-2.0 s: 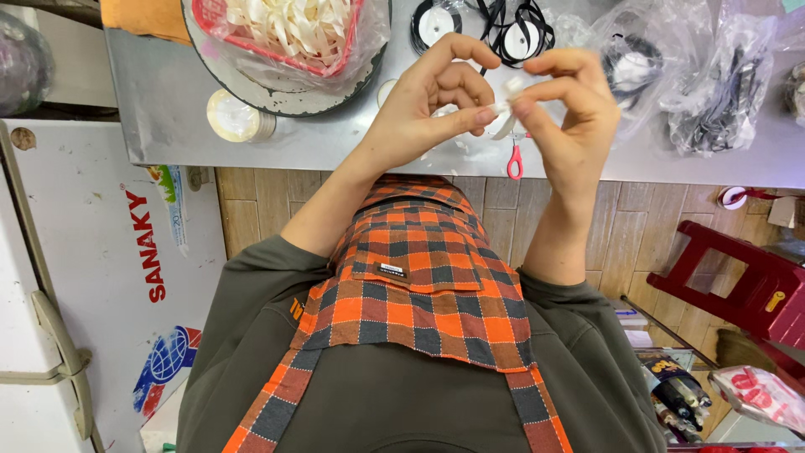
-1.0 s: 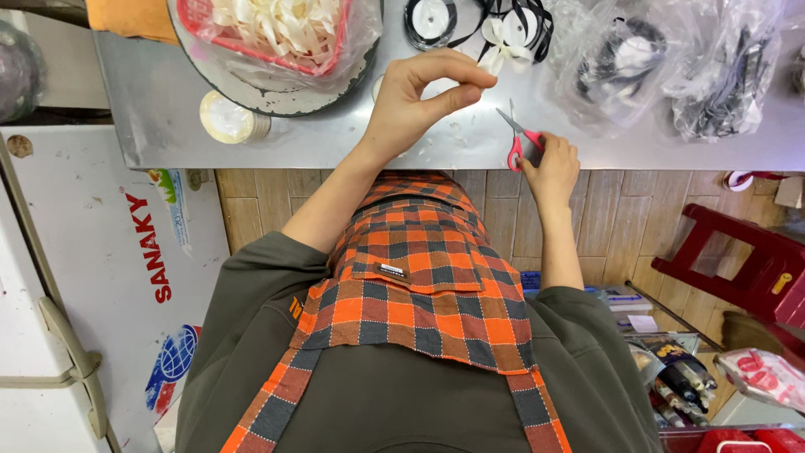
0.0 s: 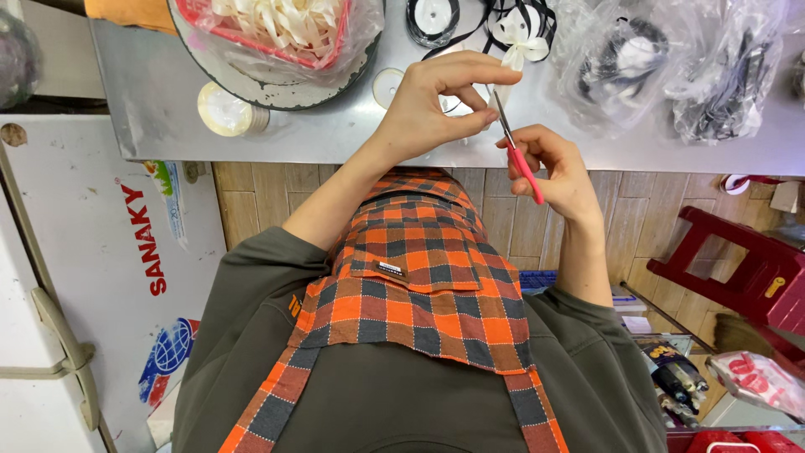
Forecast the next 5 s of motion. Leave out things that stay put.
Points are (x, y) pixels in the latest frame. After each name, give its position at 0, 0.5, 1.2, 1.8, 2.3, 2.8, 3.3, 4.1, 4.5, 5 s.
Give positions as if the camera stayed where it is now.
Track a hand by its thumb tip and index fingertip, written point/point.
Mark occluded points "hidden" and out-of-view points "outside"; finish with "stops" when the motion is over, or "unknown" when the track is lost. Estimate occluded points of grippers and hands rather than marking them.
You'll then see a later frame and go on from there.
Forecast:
cream ribbon bow: (519, 48) (503, 42) (513, 61) hidden hidden hidden hidden hidden hidden hidden
red-handled scissors: (512, 143) (509, 150) (503, 147) (503, 139) (534, 118) (530, 121) (518, 131) stops
cream ribbon strip: hidden hidden hidden hidden (301, 64) (479, 83) (470, 131) (581, 112) (527, 122) (560, 144)
left hand: (489, 116)/(513, 71) (482, 114)/(502, 68) (480, 130)/(506, 87) (340, 36)/(333, 21) (287, 43)/(227, 1) (444, 73)/(445, 23) (471, 118)/(450, 134) (484, 113)/(472, 118) (474, 120)/(460, 123) (470, 157)/(464, 147)
right hand: (510, 189)/(503, 145) (503, 189)/(505, 154) (502, 187)/(497, 149) (502, 169)/(512, 139) (527, 140)/(548, 116) (467, 90)/(470, 86) (579, 127)/(523, 103) (645, 119)/(618, 126) (572, 129)/(549, 136) (624, 145)/(610, 149)

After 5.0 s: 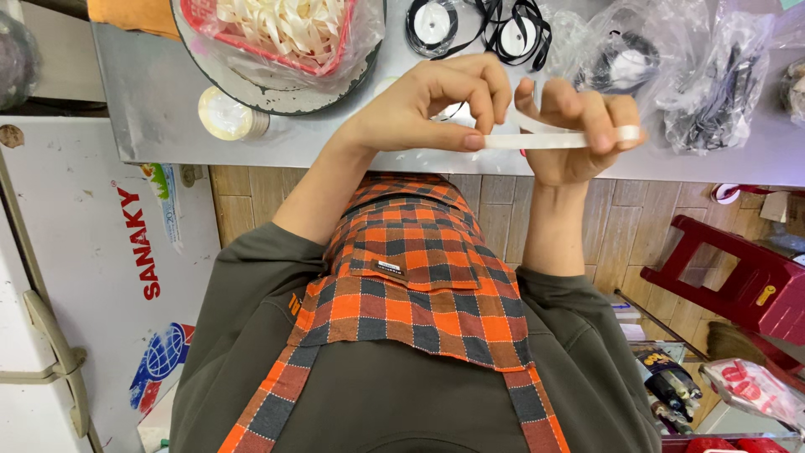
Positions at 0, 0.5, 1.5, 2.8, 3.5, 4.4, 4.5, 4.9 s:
cream ribbon strip: (566, 140) (543, 115) (519, 116) (533, 123) (523, 87) (516, 116) (517, 118) (503, 115)
left hand: (480, 151)/(474, 142) (507, 119)/(522, 110) (501, 122)/(526, 97) (522, 121)/(502, 85) (486, 70)/(478, 66) (514, 125)/(503, 64) (510, 126)/(503, 63) (501, 131)/(502, 58)
right hand: (626, 143)/(613, 146) (558, 127)/(559, 110) (525, 114)/(521, 105) (537, 122)/(555, 117) (572, 107)/(584, 99) (550, 114)/(569, 109) (563, 112)/(578, 108) (607, 103)/(645, 87)

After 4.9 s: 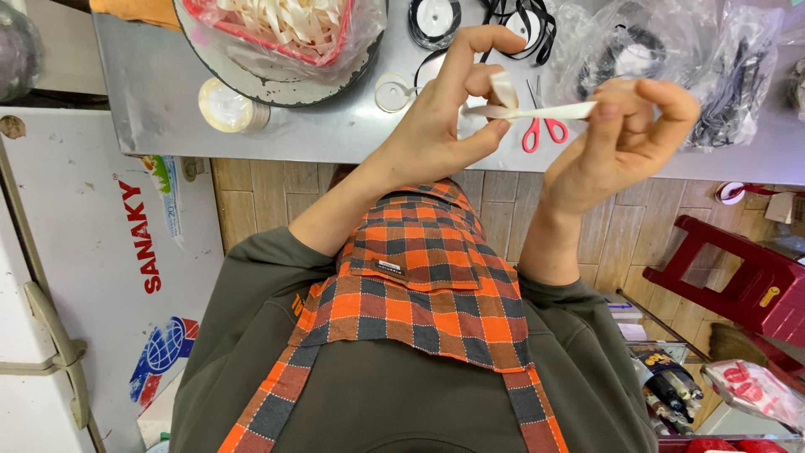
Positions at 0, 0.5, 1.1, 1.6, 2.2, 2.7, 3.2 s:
cream ribbon strip: (506, 112) (510, 95) (528, 99) (540, 101) (516, 91) (515, 106) (497, 96)
left hand: (503, 128)/(504, 53) (507, 122)/(497, 63) (507, 127)/(505, 61) (494, 99)/(512, 74) (494, 75)/(487, 57) (497, 91)/(505, 80) (474, 72)/(479, 60)
right hand: (612, 99)/(651, 83) (514, 118)/(528, 90) (530, 108)/(531, 99) (553, 106)/(547, 109) (543, 109)/(551, 78) (546, 83)/(546, 71) (547, 87)/(551, 76)

